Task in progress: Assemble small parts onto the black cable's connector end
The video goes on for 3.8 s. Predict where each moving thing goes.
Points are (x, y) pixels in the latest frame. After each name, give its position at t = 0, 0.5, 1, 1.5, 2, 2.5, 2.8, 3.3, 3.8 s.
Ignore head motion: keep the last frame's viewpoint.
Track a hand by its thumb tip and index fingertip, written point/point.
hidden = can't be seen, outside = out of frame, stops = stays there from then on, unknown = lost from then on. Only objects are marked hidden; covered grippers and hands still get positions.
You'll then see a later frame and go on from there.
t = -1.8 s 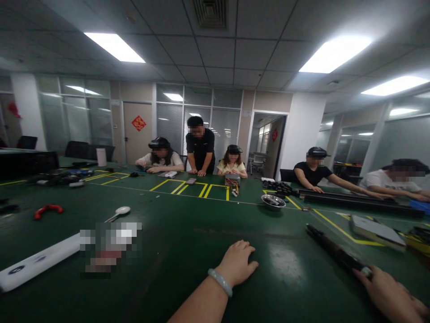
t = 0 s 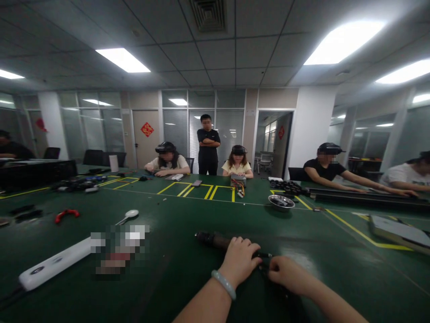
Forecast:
left hand: (263, 261)/(261, 249) (262, 259)/(260, 249) (262, 260)/(260, 253) (264, 258)/(259, 250) (260, 258)/(262, 253) (262, 258)/(264, 256) stops
right hand: (272, 276)/(273, 279) (264, 255)/(265, 258) (271, 250)/(273, 255) (264, 248)/(265, 252) (273, 262)/(271, 262) (273, 262)/(269, 262) (270, 259)/(268, 260) stops

